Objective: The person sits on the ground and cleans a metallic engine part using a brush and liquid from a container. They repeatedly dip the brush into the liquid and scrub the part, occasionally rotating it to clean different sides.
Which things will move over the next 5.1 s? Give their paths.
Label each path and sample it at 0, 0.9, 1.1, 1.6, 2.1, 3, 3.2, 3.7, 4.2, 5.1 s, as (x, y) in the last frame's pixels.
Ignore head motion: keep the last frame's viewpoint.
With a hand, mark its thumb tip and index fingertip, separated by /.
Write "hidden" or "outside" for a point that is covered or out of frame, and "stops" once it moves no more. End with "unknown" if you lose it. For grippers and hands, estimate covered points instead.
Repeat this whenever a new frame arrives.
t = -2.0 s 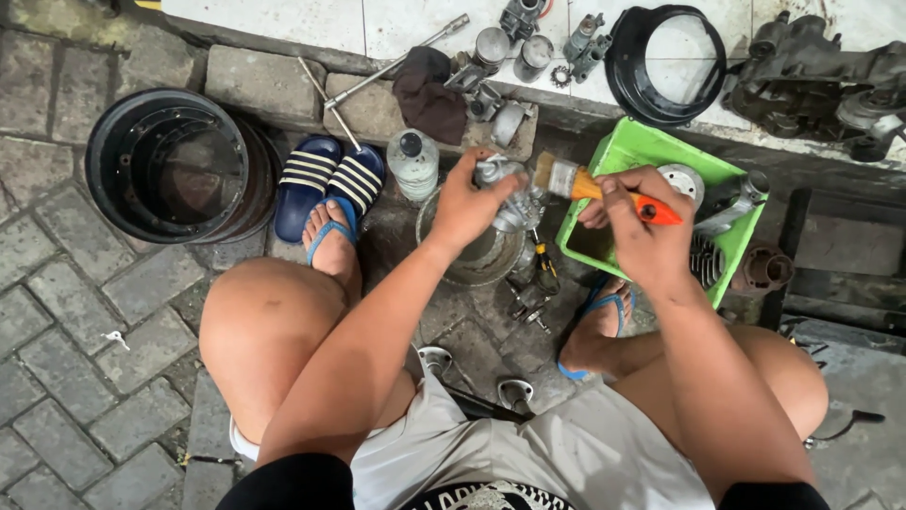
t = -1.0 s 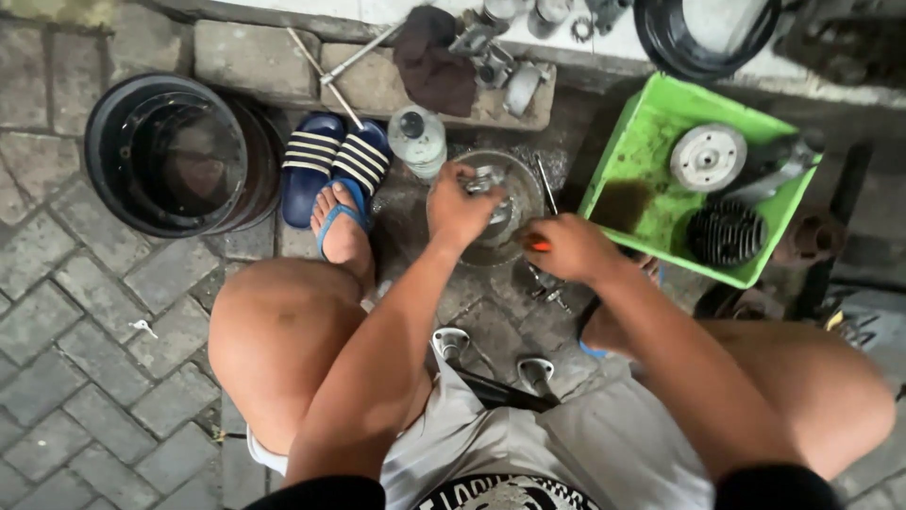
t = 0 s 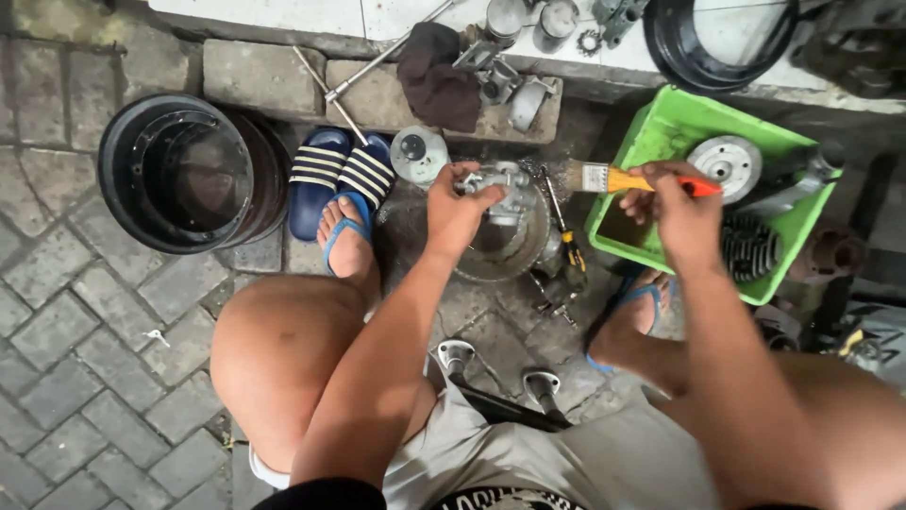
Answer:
orange-handled paintbrush: (631, 181) (590, 229) (604, 221) (593, 226) (642, 211) (584, 250) (579, 258) (599, 217) (596, 214) (549, 253)
left hand: (503, 189)/(478, 168) (521, 208)/(497, 166) (517, 211)/(489, 161) (514, 203)/(471, 147) (487, 212)/(487, 153) (489, 201)/(488, 152) (489, 200)/(486, 155) (494, 192)/(489, 160) (491, 185)/(487, 159) (484, 162)/(474, 166)
right hand: (645, 172)/(635, 169) (585, 233)/(575, 213) (606, 228)/(593, 213) (590, 230)/(580, 215) (638, 227)/(636, 203) (586, 259)/(573, 233) (577, 260)/(566, 246) (604, 216)/(586, 212) (597, 216)/(583, 212) (544, 270)/(539, 256)

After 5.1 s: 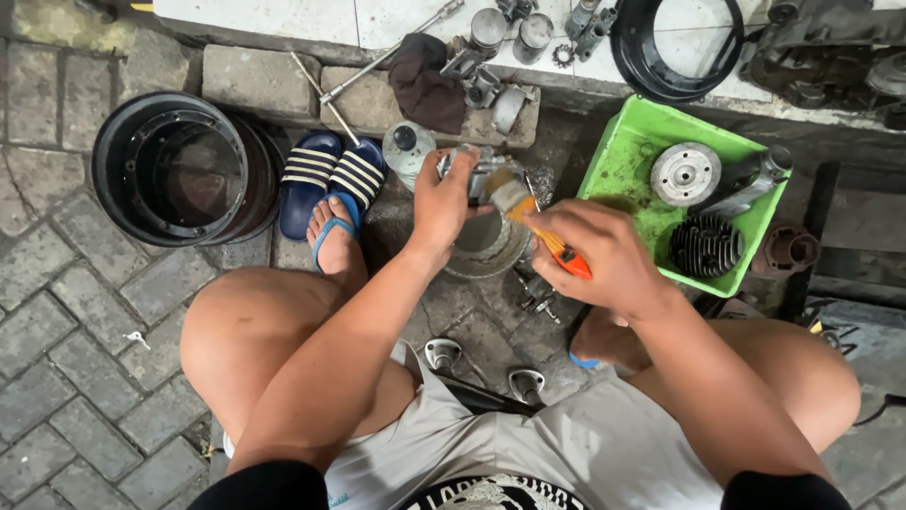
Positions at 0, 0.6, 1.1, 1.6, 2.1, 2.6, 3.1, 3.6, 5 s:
orange-handled paintbrush: (535, 222) (537, 220) (555, 217) (556, 202) (554, 218) (560, 224) (534, 219) (542, 230) (593, 193)
left hand: (474, 147)/(465, 155) (475, 137)/(457, 145) (464, 144)/(466, 154) (476, 140)/(469, 147) (471, 144)/(468, 149) (466, 142)/(470, 150) (467, 142)/(468, 157) (462, 146)/(462, 151) (513, 200)/(489, 132)
right hand: (531, 238)/(527, 225) (541, 237)/(528, 224) (553, 221)/(540, 207) (562, 194)/(542, 192) (553, 218)/(538, 216) (562, 218)/(546, 219) (528, 221)/(532, 224) (545, 242)/(545, 226) (593, 196)/(583, 182)

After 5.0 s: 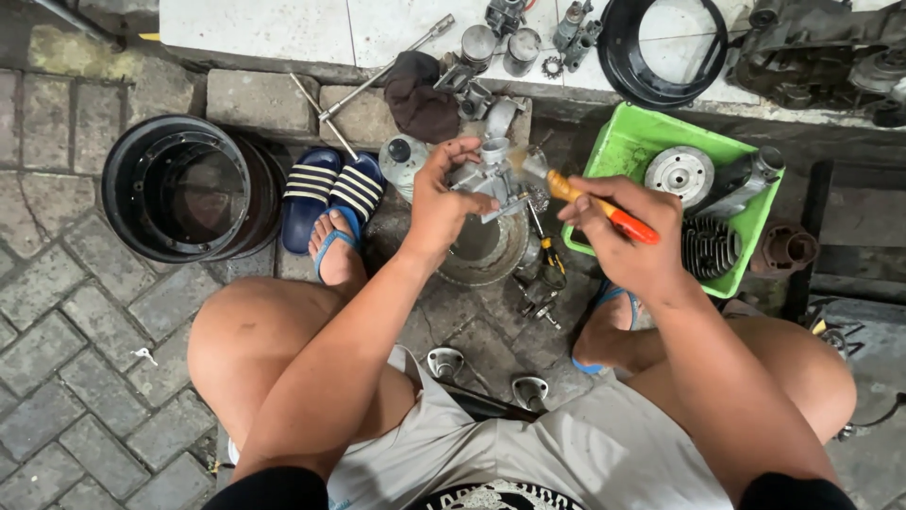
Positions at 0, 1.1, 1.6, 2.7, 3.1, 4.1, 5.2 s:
silver metal carburetor: (490, 181) (490, 181) (493, 174) (504, 176) (514, 192) (489, 173) (496, 167)
orange-handled paintbrush: (578, 195) (567, 208) (571, 209) (589, 190) (587, 187) (585, 187) (610, 190)
left hand: (504, 206)/(478, 142) (500, 210)/(478, 149) (498, 212)/(486, 139) (469, 146)/(485, 161) (481, 151)/(494, 175) (490, 198)/(472, 149) (483, 168)/(474, 175)
right hand: (578, 199)/(568, 185) (572, 209)/(565, 198) (569, 212)/(559, 199) (576, 184)/(561, 163) (568, 174)/(556, 165) (589, 180)/(575, 183) (613, 170)/(596, 187)

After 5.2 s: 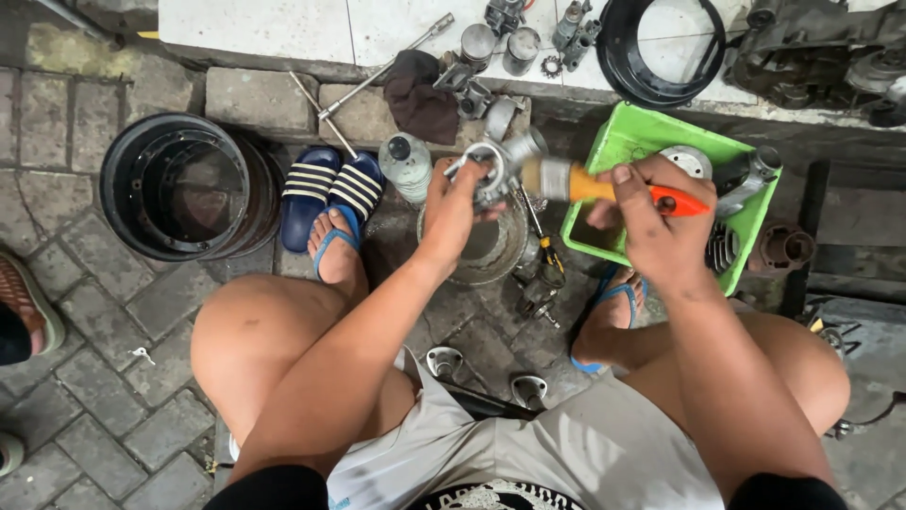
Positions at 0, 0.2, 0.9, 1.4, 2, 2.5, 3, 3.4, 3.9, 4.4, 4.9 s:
orange-handled paintbrush: (609, 188) (570, 190) (549, 213) (549, 225) (572, 181) (573, 175) (579, 180) (581, 177) (594, 161) (580, 188) (591, 186)
left hand: (482, 166)/(474, 173) (477, 156)/(479, 173) (472, 163)/(464, 176) (475, 164)/(460, 167) (480, 176)/(481, 178) (497, 179)/(486, 164) (477, 165)/(483, 170) (469, 162)/(484, 178) (467, 156)/(491, 184) (472, 158)/(491, 181) (471, 162)/(485, 177)
right hand: (612, 168)/(595, 185) (569, 188)/(556, 176) (555, 202)/(545, 215) (546, 221)/(542, 223) (568, 190)/(559, 189) (569, 179)/(557, 175) (574, 185)/(563, 179) (582, 176)/(566, 177) (599, 163)/(585, 159) (584, 184)/(568, 185) (599, 179)/(584, 182)

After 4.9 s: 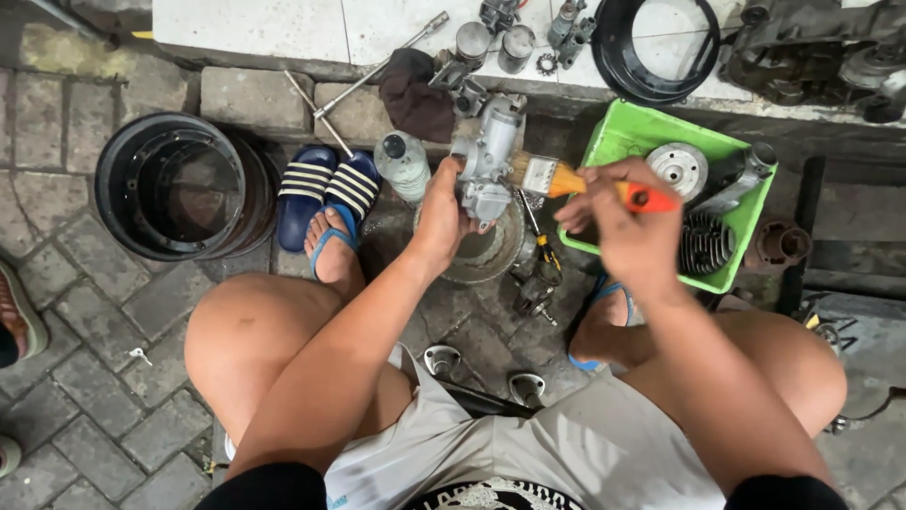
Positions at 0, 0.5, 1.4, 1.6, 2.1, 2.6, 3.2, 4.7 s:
silver metal carburetor: (488, 162) (474, 165) (480, 166) (481, 165) (490, 177) (493, 181) (518, 210) (505, 207)
orange-handled paintbrush: (586, 183) (555, 196) (549, 229) (556, 231) (602, 198) (606, 184) (606, 179) (595, 196)
left hand: (467, 160)/(481, 175) (448, 162)/(461, 174) (449, 152)/(474, 181) (447, 147)/(476, 177) (464, 157)/(486, 186) (466, 169)/(477, 191) (518, 244)/(524, 186) (491, 235)/(497, 178)
right hand: (593, 175)/(579, 179) (551, 204)/(548, 197) (548, 236)/(541, 229) (554, 240)/(543, 235) (600, 199)/(590, 194) (604, 181)/(594, 181) (603, 171)/(593, 173) (589, 193)/(582, 195)

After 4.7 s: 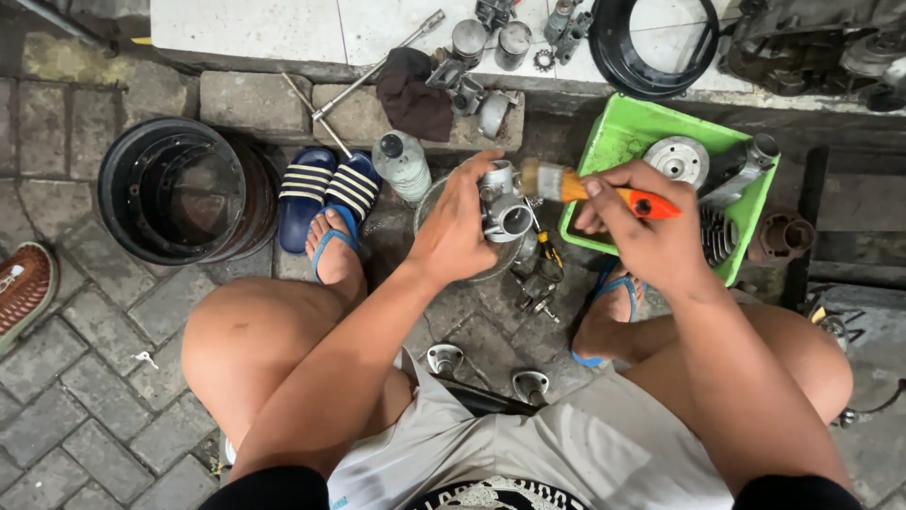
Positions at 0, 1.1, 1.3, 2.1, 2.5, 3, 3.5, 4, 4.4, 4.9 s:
silver metal carburetor: (503, 203) (511, 214) (511, 213) (513, 208) (509, 208) (510, 205) (508, 211) (518, 221) (507, 215) (510, 212)
orange-handled paintbrush: (592, 190) (585, 200) (586, 195) (595, 189) (599, 193) (584, 210) (569, 202) (621, 190) (568, 203) (551, 216)
left hand: (490, 231)/(493, 173) (487, 239)/(496, 193) (494, 241)/(495, 192) (490, 227)/(503, 182) (491, 225)/(495, 179) (497, 226)/(501, 180) (497, 238)/(502, 170) (490, 244)/(505, 178) (498, 245)/(486, 184) (501, 236)/(492, 178)
right hand: (586, 186)/(580, 189) (576, 198)/(575, 204) (582, 192)/(581, 196) (592, 177)/(590, 189) (577, 194)/(588, 184) (562, 207)/(576, 199) (551, 195)/(564, 198) (609, 174)/(631, 187) (553, 198)/(567, 199) (538, 215)/(541, 209)

